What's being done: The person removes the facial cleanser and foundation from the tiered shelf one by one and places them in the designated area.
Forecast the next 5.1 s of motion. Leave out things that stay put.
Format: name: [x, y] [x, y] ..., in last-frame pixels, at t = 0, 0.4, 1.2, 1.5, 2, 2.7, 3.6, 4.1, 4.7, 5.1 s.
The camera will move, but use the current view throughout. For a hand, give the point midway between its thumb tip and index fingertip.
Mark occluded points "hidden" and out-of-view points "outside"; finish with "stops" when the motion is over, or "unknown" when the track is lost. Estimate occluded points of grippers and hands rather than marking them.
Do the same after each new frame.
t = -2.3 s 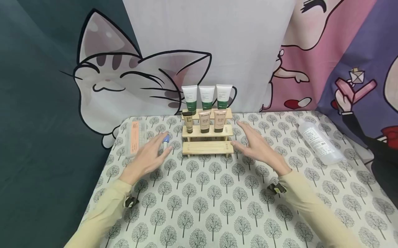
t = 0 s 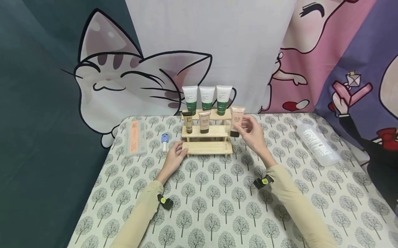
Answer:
pink BB cream tube with black cap: [236, 122] [242, 130] [240, 143] [240, 145] [240, 147] stops
pink BB cream tube with black cap: [204, 122] [204, 122] [204, 122] [204, 122] [204, 122] [204, 122] [204, 123] [204, 122] [211, 121] [223, 120]
right hand: [237, 122] [243, 130] [241, 144] [240, 144] [244, 144] [233, 128] [208, 121] [205, 122] [212, 121] [224, 120]

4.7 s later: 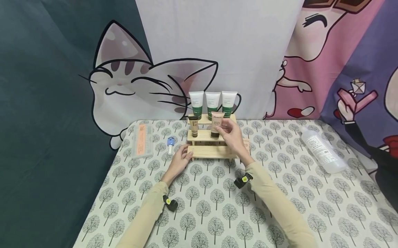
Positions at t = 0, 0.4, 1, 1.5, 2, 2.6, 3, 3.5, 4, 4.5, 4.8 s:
pink BB cream tube with black cap: [216, 125] [228, 124] [243, 126] [252, 133] [256, 140] [257, 150] stops
right hand: [217, 124] [228, 124] [244, 125] [254, 131] [259, 138] [259, 147] [259, 149] [261, 143] [247, 134] [227, 130] [213, 127]

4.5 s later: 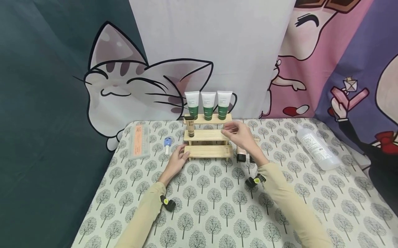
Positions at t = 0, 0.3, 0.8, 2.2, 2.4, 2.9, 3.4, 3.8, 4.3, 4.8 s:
gold and black foundation tube: [190, 126] [190, 126] [190, 127] [213, 120] [219, 122] [240, 120] [261, 123] [266, 130] [267, 139] [267, 147]
right hand: [223, 129] [209, 126] [193, 125] [211, 121] [217, 122] [241, 121] [261, 123] [267, 129] [269, 138] [268, 147]

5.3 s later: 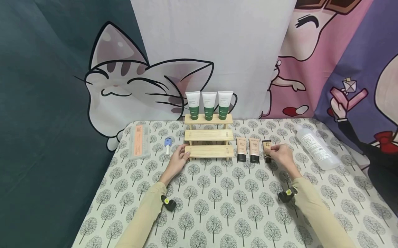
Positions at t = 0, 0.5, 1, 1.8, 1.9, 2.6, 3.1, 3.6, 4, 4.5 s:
white and green facial cleanser tube: [225, 105] [225, 105] [225, 105] [224, 105] [224, 105] [225, 105] [234, 101] [244, 105] [243, 113] [240, 122]
right hand: [269, 150] [269, 138] [254, 119] [228, 108] [227, 107] [226, 107] [236, 105] [246, 108] [246, 115] [242, 123]

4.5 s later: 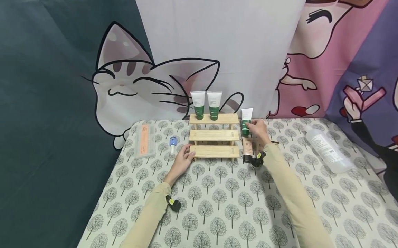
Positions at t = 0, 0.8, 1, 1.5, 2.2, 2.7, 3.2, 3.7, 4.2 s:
white and green facial cleanser tube: [215, 105] [215, 105] [215, 105] [215, 105] [215, 105] [215, 105] [214, 105] [215, 105] [224, 102]
right hand: [248, 123] [248, 126] [249, 126] [251, 119] [240, 107] [224, 107] [215, 109] [216, 109] [225, 106]

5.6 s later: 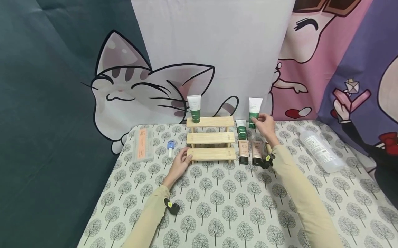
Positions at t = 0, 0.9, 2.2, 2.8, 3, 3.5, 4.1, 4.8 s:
white and green facial cleanser tube: [254, 113] [254, 125] [254, 131] stops
right hand: [256, 117] [257, 129] [255, 122] [238, 113] [229, 112] [210, 112] [198, 113] [197, 114]

